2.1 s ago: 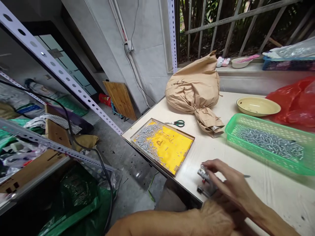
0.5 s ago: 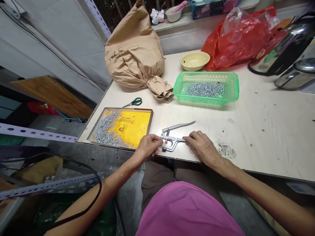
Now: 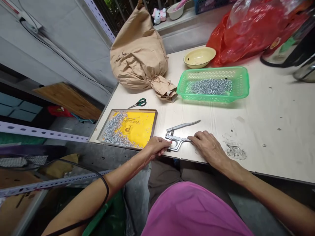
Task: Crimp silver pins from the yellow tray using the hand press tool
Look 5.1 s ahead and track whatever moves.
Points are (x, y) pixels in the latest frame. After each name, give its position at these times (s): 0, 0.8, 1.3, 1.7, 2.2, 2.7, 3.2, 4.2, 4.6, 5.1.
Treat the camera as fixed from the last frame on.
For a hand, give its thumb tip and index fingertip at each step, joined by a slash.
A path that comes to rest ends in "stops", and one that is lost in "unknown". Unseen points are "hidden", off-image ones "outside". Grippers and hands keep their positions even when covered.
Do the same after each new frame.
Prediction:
silver hand press tool: (179, 137) (178, 136) (178, 136) (178, 136) (179, 137) (180, 137) (183, 141) (185, 140) (181, 140) (185, 136)
left hand: (173, 142)/(169, 147) (172, 145)/(169, 148) (172, 143)/(169, 148) (172, 143)/(169, 148) (172, 146)/(169, 149) (171, 147)/(170, 150) (174, 149)/(171, 151) (177, 148)/(172, 151) (172, 144)/(170, 142) (184, 142)/(184, 129)
right hand: (195, 142)/(189, 139) (196, 142)/(190, 138) (196, 141)/(190, 138) (196, 142)/(190, 138) (196, 142)/(191, 138) (193, 129)/(190, 127) (200, 126)/(199, 129) (194, 147)/(196, 135) (193, 145)/(191, 134) (190, 143)/(188, 129)

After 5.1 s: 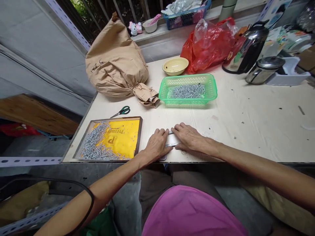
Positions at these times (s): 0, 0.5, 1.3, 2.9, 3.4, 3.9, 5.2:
silver hand press tool: (171, 140) (167, 144) (167, 142) (164, 143) (163, 147) (163, 147) (164, 143)
left hand: (171, 147)/(170, 134) (170, 142)/(166, 140) (168, 142)/(165, 140) (179, 160)/(176, 147) (107, 135)/(110, 136) (110, 133)/(112, 135) (128, 144)/(128, 147)
right hand: (176, 147)/(173, 134) (172, 137)/(173, 139) (170, 140)/(172, 139) (167, 95)/(168, 90) (184, 142)/(179, 136) (175, 155)/(171, 151) (173, 149)/(171, 145)

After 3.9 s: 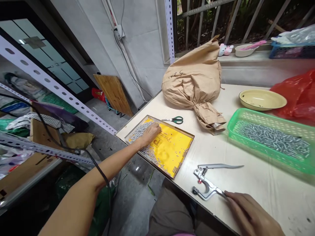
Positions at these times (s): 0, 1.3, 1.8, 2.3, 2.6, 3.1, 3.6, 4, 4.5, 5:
silver hand press tool: (212, 182) (216, 178) (214, 180) (213, 180) (213, 179) (212, 179) (213, 178) (213, 179) (215, 175) (216, 179)
small silver pin: hidden hidden (199, 175) (199, 179) (200, 180) (200, 184) (199, 181) (199, 183) (203, 184) (205, 190)
left hand: (160, 131)/(160, 133) (173, 152)/(171, 154) (196, 176)/(196, 177) (202, 193)/(201, 189) (202, 195)/(197, 195) (201, 182)/(199, 186) (202, 181)/(197, 182) (206, 185)/(199, 186) (206, 185)/(202, 186) (213, 194)/(201, 192)
right hand: (233, 208)/(224, 195) (230, 197)/(225, 187) (231, 199)/(224, 188) unknown

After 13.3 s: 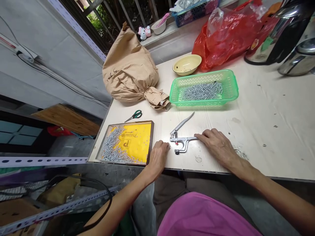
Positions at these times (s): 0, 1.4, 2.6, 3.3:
left hand: (168, 148)/(169, 148) (177, 147)/(176, 150) (181, 148)/(176, 152) (180, 148)/(176, 154)
right hand: (205, 140)/(196, 136) (205, 139)/(197, 136) (197, 143)/(191, 127) (192, 141)/(191, 128)

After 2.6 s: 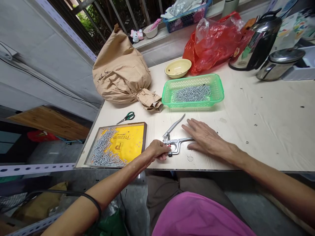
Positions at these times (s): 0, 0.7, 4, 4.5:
silver hand press tool: (177, 138) (176, 139) (178, 141) (171, 147)
small silver pin: (170, 149) (169, 150) (142, 147) hidden
left hand: (174, 149)/(168, 154) (173, 149)/(168, 155) (197, 160)/(197, 151) (114, 148)/(118, 145)
right hand: (188, 144)/(183, 128) (184, 142)/(182, 129) (148, 150)/(140, 148) unknown

